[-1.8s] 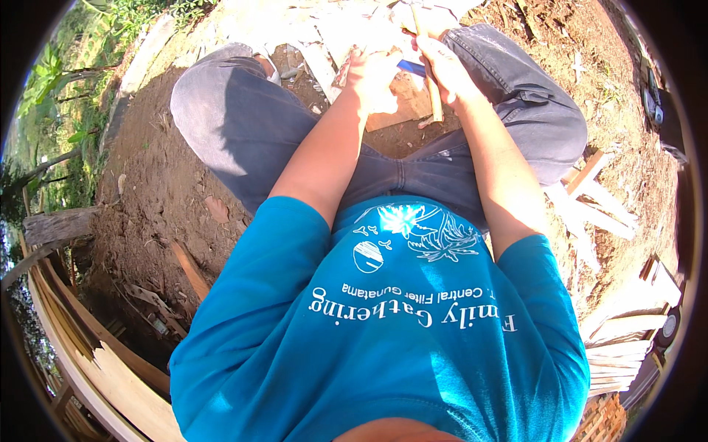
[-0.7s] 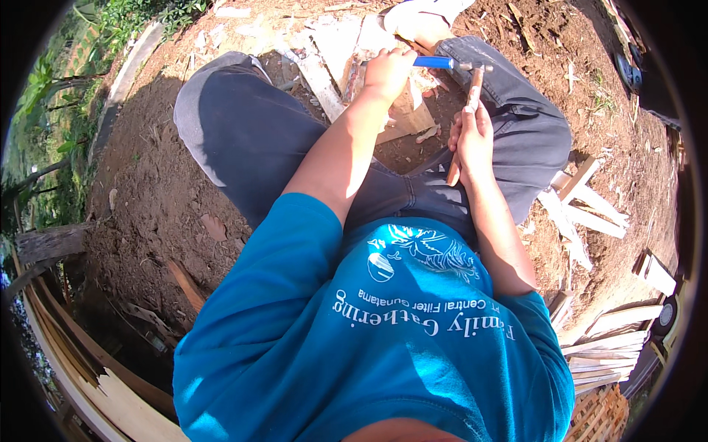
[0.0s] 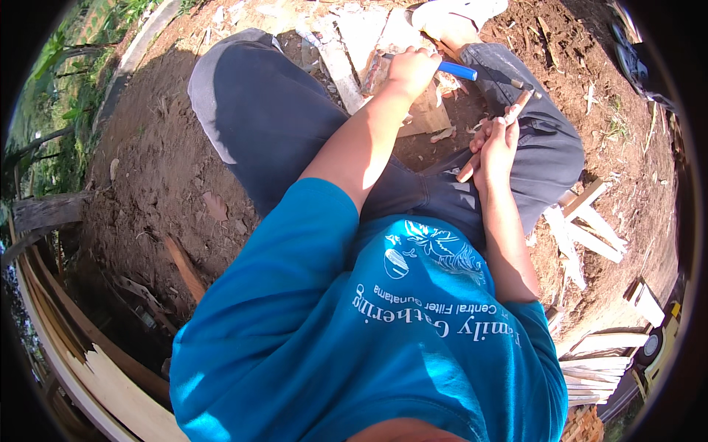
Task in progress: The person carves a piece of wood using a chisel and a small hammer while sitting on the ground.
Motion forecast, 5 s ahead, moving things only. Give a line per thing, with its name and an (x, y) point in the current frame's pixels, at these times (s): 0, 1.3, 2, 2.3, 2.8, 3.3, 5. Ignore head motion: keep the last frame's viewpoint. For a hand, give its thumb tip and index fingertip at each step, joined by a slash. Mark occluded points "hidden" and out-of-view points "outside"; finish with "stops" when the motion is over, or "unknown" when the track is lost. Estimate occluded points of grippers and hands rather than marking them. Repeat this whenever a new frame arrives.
blue-handled chisel: (436, 65) (432, 67) (418, 49) (404, 33) (403, 54) (425, 101) (481, 124)
small wooden-handled hammer: (504, 124) (489, 123) (481, 118) (469, 114) (460, 108) (475, 111) (542, 154)
left hand: (428, 67)/(432, 62) (428, 70)/(430, 64) (413, 57)/(415, 46) (402, 38)/(393, 28) (416, 60)/(405, 70) (421, 105)/(425, 93) (379, 107)/(360, 77)
right hand: (497, 116)/(493, 110) (479, 116)/(477, 108) (479, 114)/(473, 103) (459, 107)/(457, 99) (444, 97)/(444, 104) (448, 101)/(461, 95) (514, 139)/(533, 140)

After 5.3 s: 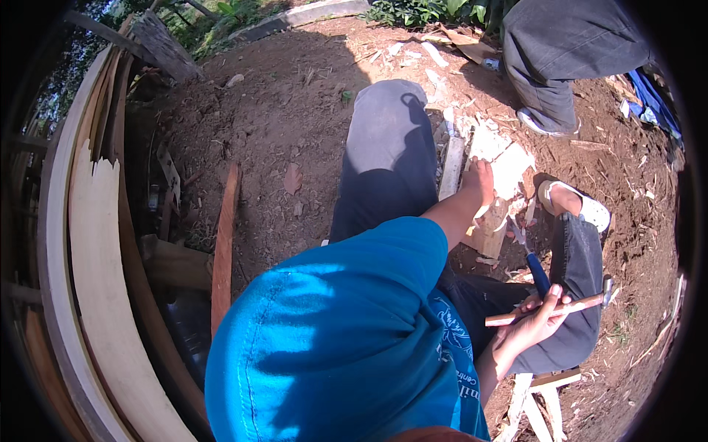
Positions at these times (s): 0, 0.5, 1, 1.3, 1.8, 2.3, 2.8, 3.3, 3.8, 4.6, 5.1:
blue-handled chisel: (531, 259) (505, 225) (500, 220) (500, 224) (499, 223) (500, 225) (514, 228) (511, 228) (507, 226) (507, 224) (511, 221)
small wooden-handled hammer: (556, 311) (550, 262) (542, 254) (541, 258) (539, 256) (537, 260) (543, 268) (538, 267) stops
pale piece of carved wood: (500, 173) (493, 148) (494, 149) (492, 151) (485, 149) (489, 156) (477, 161) (476, 163) stops
left hand: (490, 190)/(478, 157) (484, 150)/(478, 141) (482, 144)/(479, 140) (477, 143)/(475, 142) (474, 138)/(471, 140) (482, 135)/(476, 141) (459, 141)/(455, 141) (457, 145)/(454, 147) (463, 161)/(451, 156) (461, 164)/(449, 144) (465, 152)/(465, 142)
right hand: (556, 279)/(560, 286) (537, 250)/(547, 251) (534, 241)/(540, 244) (530, 245)/(536, 248) (531, 243)/(537, 247) (528, 247)/(535, 249) (536, 250)/(542, 253) (531, 250)/(538, 252) stops

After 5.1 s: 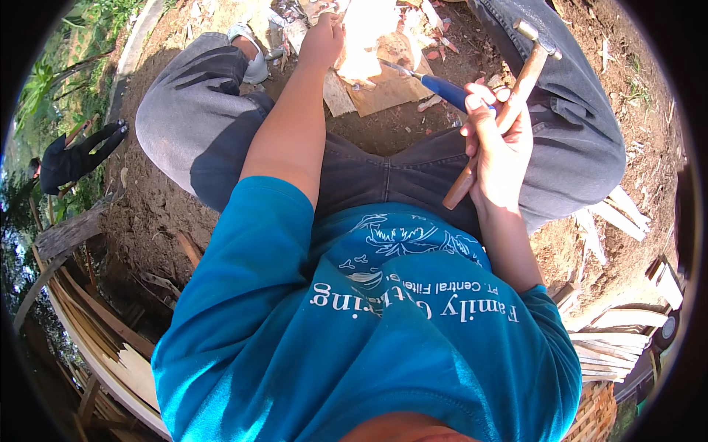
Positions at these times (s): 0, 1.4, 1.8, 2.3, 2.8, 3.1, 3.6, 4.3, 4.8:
blue-handled chisel: (429, 82) (401, 30) (393, 33) (394, 33) (400, 34) (396, 35) (394, 35) (383, 35) (394, 33)
small wooden-handled hammer: (504, 118) (454, 32) (447, 36) (450, 41) (456, 40) (453, 40) (450, 39) (447, 37) (453, 40)
pale piece of carved wood: (365, 31) (358, 32) (359, 33) (361, 32) (349, 38) stops
left hand: (340, 26)/(334, 18) (329, 44)/(327, 42) (321, 39)/(316, 42) (321, 36)/(305, 31) (406, 61)/(414, 27) (401, 63)/(410, 28) (400, 63)/(406, 28) (398, 22)/(393, 21) (407, 19)/(406, 19)
right hand: (477, 99)/(494, 92) (441, 42)/(440, 27) (432, 45)/(430, 28) (428, 47)/(428, 32) (429, 47)/(433, 32) (426, 46)/(434, 30) (425, 43)/(432, 31) (421, 40)/(426, 29) (427, 38)/(432, 30)

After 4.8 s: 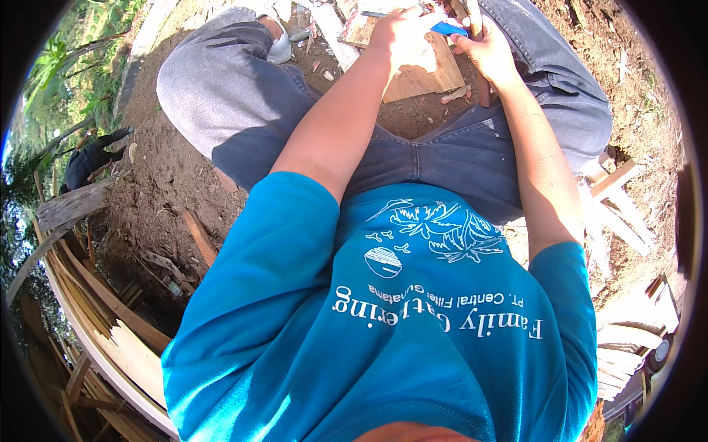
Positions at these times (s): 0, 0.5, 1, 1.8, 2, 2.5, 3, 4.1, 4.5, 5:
blue-handled chisel: (423, 24) (422, 23) (424, 22) (411, 20) (410, 19) (411, 18) (414, 18) (407, 14) (404, 14) (399, 13)
small wooden-handled hammer: (479, 36) (497, 45) (475, 88) (451, 85) (453, 87) (461, 83) (477, 82) (449, 76) (448, 78) (464, 78)
left hand: (437, 11)/(435, 12) (429, 13)/(427, 5) (432, 15)/(440, 15) (423, 11)/(433, 9) (422, 10)/(432, 8) (419, 9)/(430, 5) (418, 10)/(426, 4) (398, 13)/(400, 5) (394, 19)/(402, 4) (394, 14)/(396, 3)
right hand: (455, 32)/(459, 25) (483, 26)/(483, 26) (467, 65)/(462, 69) (458, 67)/(450, 70) (460, 67)/(454, 74) (462, 63)/(456, 72) (471, 63)/(460, 62) (453, 57)/(441, 60) (457, 57)/(446, 57) (464, 57)/(452, 59)

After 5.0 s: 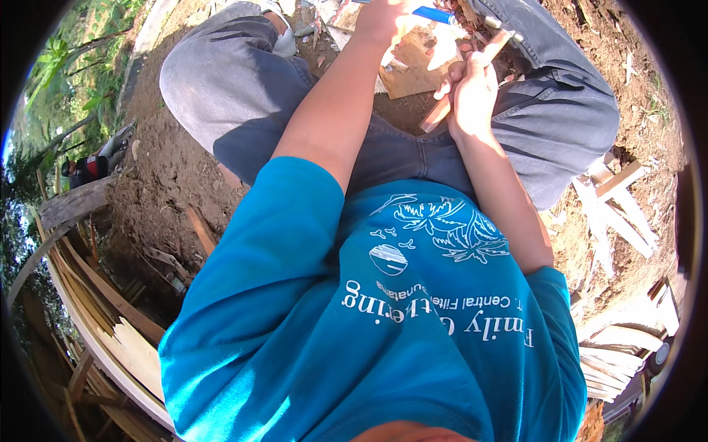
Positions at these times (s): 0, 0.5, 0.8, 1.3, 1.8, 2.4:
blue-handled chisel: (407, 9) (413, 5) (414, 1) outside (415, 12) (418, 9)
left hand: (402, 10)/outside (390, 7)/outside outside (405, 3)/outside (410, 14)/(426, 5) (415, 12)/(424, 0)
right hand: (472, 54)/(461, 56) (469, 51)/(457, 49) (463, 51)/(449, 53) (475, 54)/(455, 52) (456, 58)/(441, 57) (465, 50)/(452, 48)

